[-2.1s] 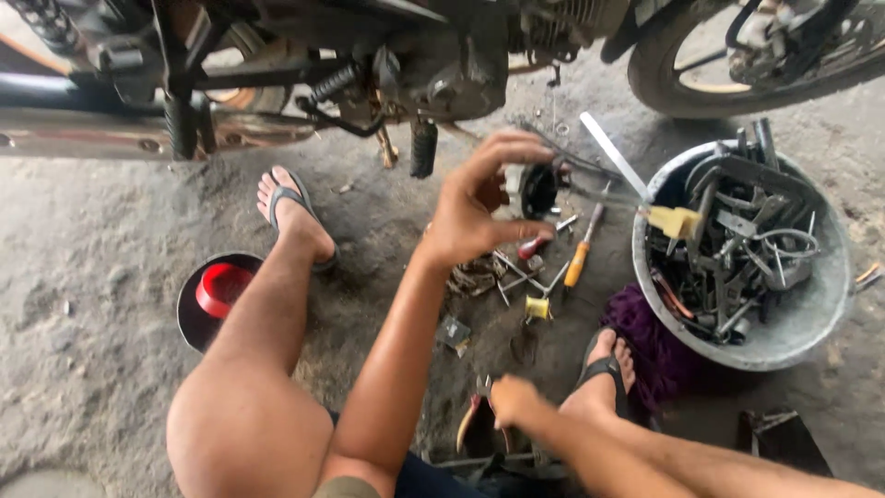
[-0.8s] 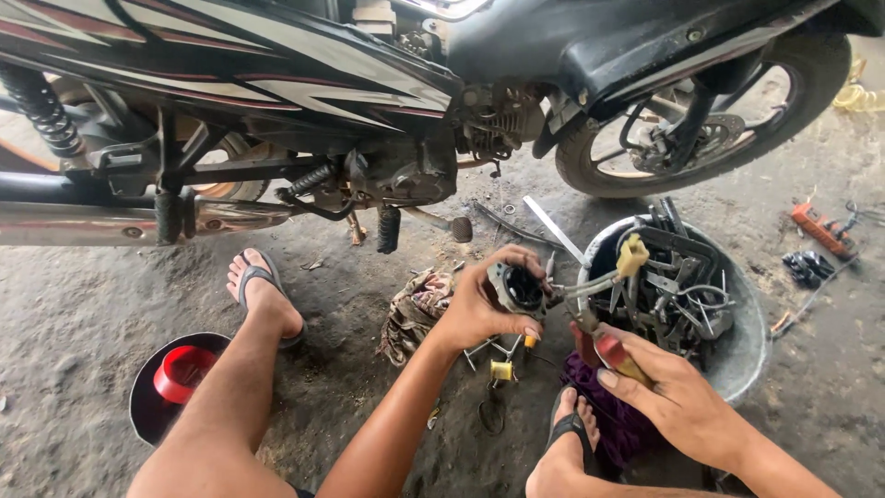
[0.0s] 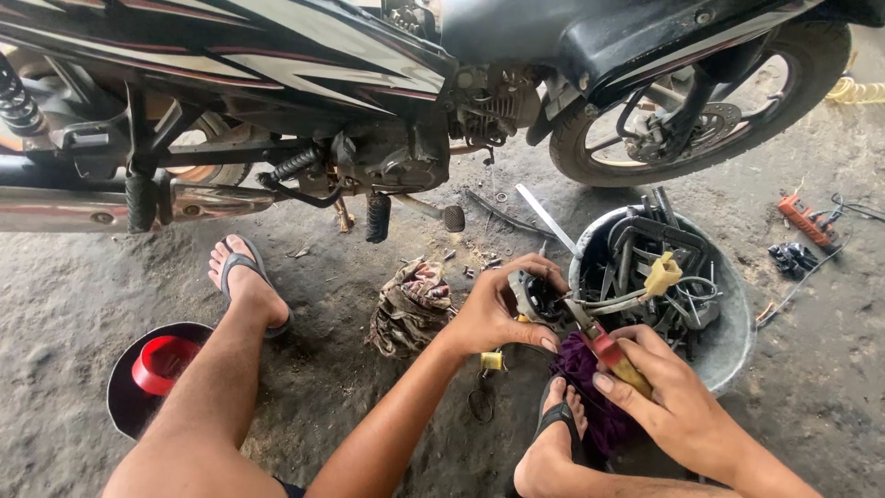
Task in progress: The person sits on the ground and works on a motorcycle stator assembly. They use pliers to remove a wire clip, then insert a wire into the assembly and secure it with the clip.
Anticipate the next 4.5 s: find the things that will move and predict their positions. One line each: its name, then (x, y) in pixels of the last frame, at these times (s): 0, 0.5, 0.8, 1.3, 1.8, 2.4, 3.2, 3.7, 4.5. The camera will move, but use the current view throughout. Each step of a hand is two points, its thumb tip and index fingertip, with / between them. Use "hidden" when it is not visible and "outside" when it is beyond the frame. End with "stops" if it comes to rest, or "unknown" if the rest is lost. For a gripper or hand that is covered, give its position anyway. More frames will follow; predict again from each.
pliers with red and yellow handles: (602, 343) (599, 347) (601, 350) (600, 348) (597, 346) (592, 333) (587, 336) (590, 338) (581, 331)
right hand: (603, 381)/(595, 364) (600, 384)/(602, 361) (597, 384)/(602, 363) (600, 386)/(604, 364) (595, 376)/(604, 366) (591, 358)/(595, 350) (580, 363)/(587, 359) (590, 366)/(592, 351) (575, 360)/(567, 366)

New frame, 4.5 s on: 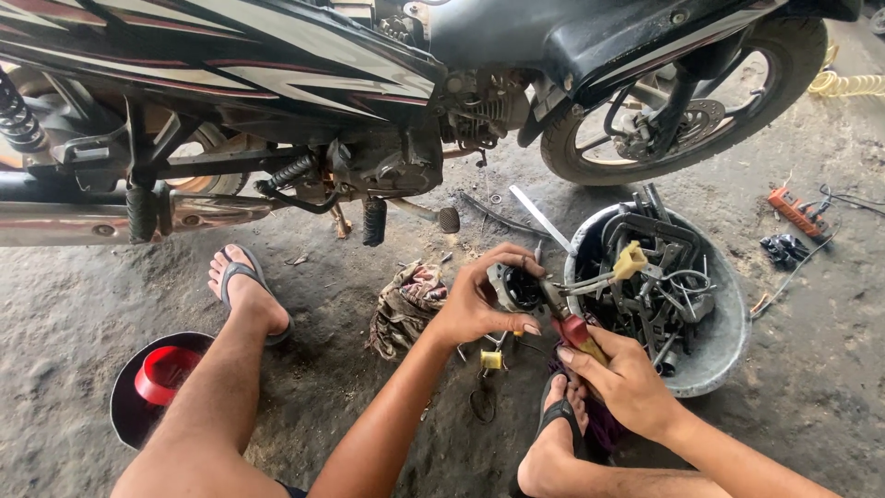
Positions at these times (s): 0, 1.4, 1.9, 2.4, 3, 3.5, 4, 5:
round metal stator assembly with wires and yellow connector: (517, 286) (491, 270) (538, 295) (548, 290) (547, 289) (552, 295) (541, 281) (557, 303)
pliers with red and yellow handles: (571, 326) (438, 449) (449, 450) stops
left hand: (540, 334)/(539, 277) (502, 320)/(497, 224) (554, 321)/(524, 248) (570, 328)/(525, 226) (566, 339)/(531, 224) (572, 339)/(537, 229) (545, 321)/(541, 232) (529, 323)/(570, 269)
right hand: (567, 356)/(560, 363) (476, 456)/(479, 444) (566, 299)/(566, 279) (575, 288)/(572, 283) (584, 294)/(581, 289) (573, 296)/(578, 294) (584, 306)/(581, 288) (583, 330)/(575, 315)

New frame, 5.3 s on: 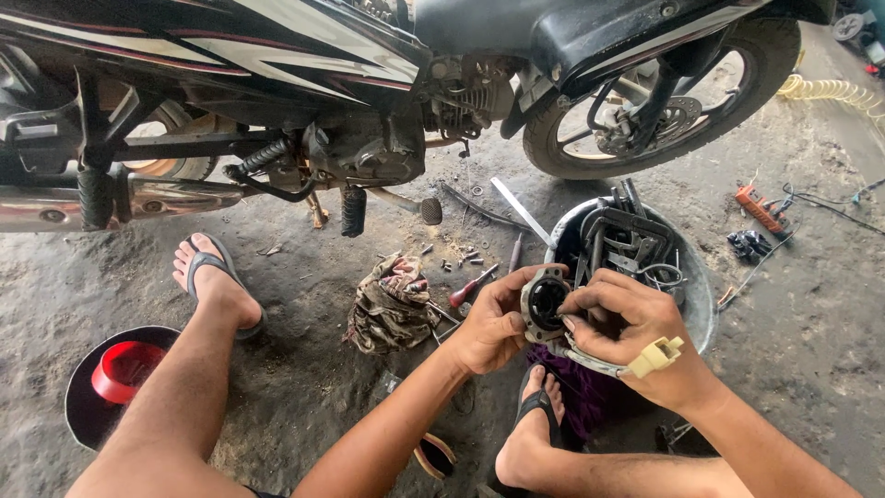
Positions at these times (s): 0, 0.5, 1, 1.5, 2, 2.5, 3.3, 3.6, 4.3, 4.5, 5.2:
round metal stator assembly with wires and yellow connector: (546, 303) (541, 303) (545, 299) (555, 290) (557, 283) (553, 289) (552, 296) (548, 293) (547, 309) (545, 311) (544, 321)
left hand: (523, 323)/(559, 269) (516, 321)/(557, 268) (523, 318)/(554, 260) (537, 292)/(551, 244) (551, 311)/(560, 293) (551, 317)/(551, 307) (541, 310)/(547, 301) (546, 312)/(545, 308) (535, 320)/(539, 312) (531, 320)/(532, 316) (529, 325)/(532, 316)
right hand: (573, 330)/(569, 318) (572, 329)/(565, 316) (571, 325)/(570, 318) (574, 307)/(570, 303) (581, 307)/(579, 302) (574, 312)/(571, 307) (573, 308)/(571, 301) (566, 309)/(565, 305) (576, 332)/(561, 313) (575, 338)/(553, 328) (562, 333)/(549, 317)

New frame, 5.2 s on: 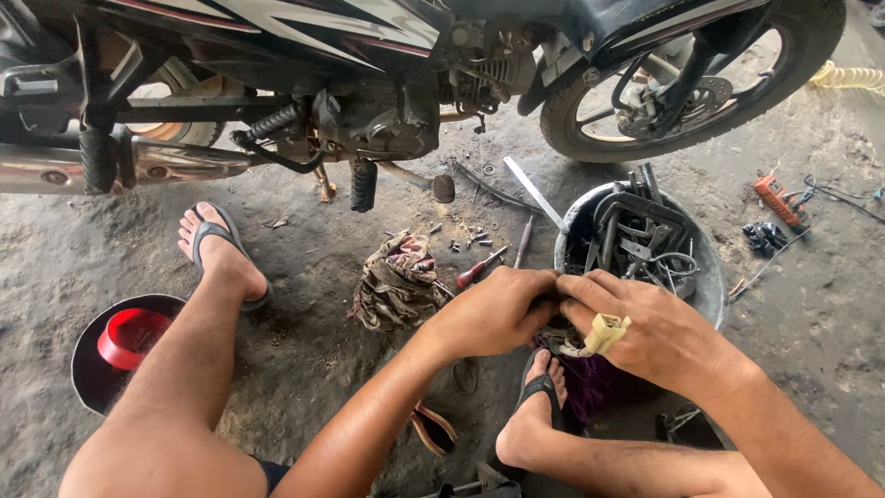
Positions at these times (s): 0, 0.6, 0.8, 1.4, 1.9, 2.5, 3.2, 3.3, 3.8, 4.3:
round metal stator assembly with wires and yellow connector: (563, 310) (572, 288) (573, 287) (576, 264) (576, 275) (573, 278) (452, 361) (445, 378) (438, 401) (440, 411)
left hand: (546, 314)/(550, 305) (554, 302)/(559, 294) (561, 303)/(568, 284) (555, 289)/(561, 274) (561, 289)/(562, 278) (530, 256)/(532, 236) (405, 361)/(404, 350) (409, 375)/(409, 362) (406, 375)/(404, 371) (440, 300)/(441, 298)
right hand: (580, 324)/(567, 306) (597, 327)/(583, 296) (590, 320)/(581, 297) (613, 287)/(630, 260) (600, 287)/(588, 278) (591, 285)/(587, 276) (455, 370)/(461, 372) (451, 382)/(457, 382) (449, 402)/(452, 399) (449, 408)/(455, 398)

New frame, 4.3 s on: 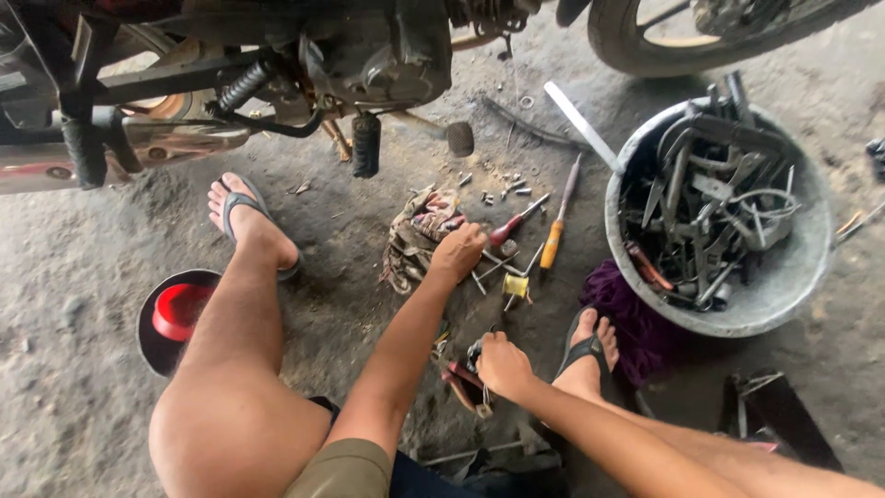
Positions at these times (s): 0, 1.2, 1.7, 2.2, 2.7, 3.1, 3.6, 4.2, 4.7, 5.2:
round metal stator assembly with wires and yellow connector: (476, 358) outside stops
small thin wire piece: hidden (628, 284) (628, 285) (623, 284) (614, 300) (633, 299) (621, 295) (626, 298) (619, 299) (628, 298)
left hand: (476, 244)/(477, 242) (620, 306)/(620, 276) (605, 295)/(611, 285) (606, 288)/(606, 277) (598, 299)/(601, 288) (616, 302)/(615, 304) (606, 304)/(605, 294) (612, 309)/(612, 300) (598, 304)/(605, 295) (610, 303)/(608, 305)
right hand: (484, 357)/(491, 347) (654, 303)/(637, 275) (648, 298)/(621, 291) (642, 316)/(636, 285) (631, 320)/(617, 310) (654, 320)/(660, 302) (639, 314)/(633, 304) (644, 323)/(648, 299) (631, 311)/(613, 303) (648, 319)/(648, 301)

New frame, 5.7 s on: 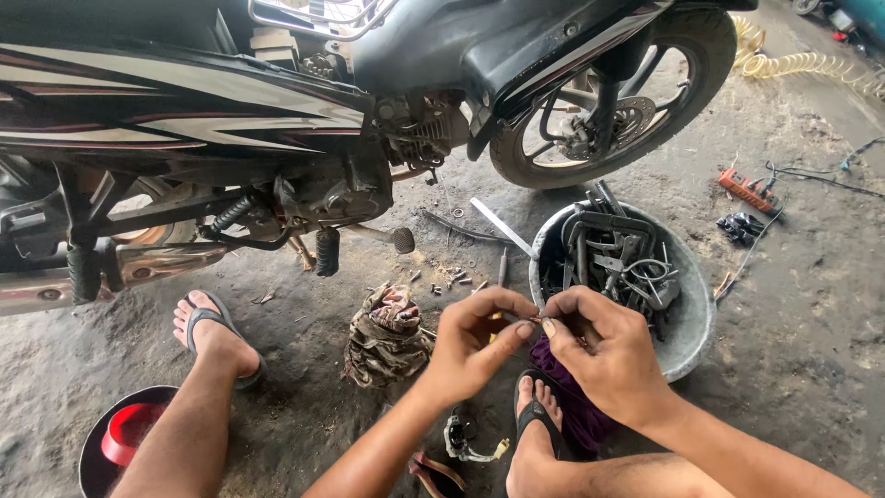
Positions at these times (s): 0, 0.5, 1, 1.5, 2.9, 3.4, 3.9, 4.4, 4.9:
small thin wire piece: (536, 320) (536, 319) (530, 316) (528, 312) (526, 304) (523, 308) stops
left hand: (528, 332)/(532, 316) (526, 329)/(530, 317) (519, 322)/(526, 314) (517, 319)/(519, 311) (516, 312)/(516, 302) (511, 312)/(518, 309) (513, 320)/(507, 317) (510, 299)/(515, 298) (511, 309)/(516, 303)
right hand: (553, 331)/(547, 319) (550, 333)/(548, 319) (538, 330)/(542, 317) (538, 321)/(538, 316) (537, 314)/(536, 310) (530, 314)/(532, 303) (527, 314)/(521, 307) stops

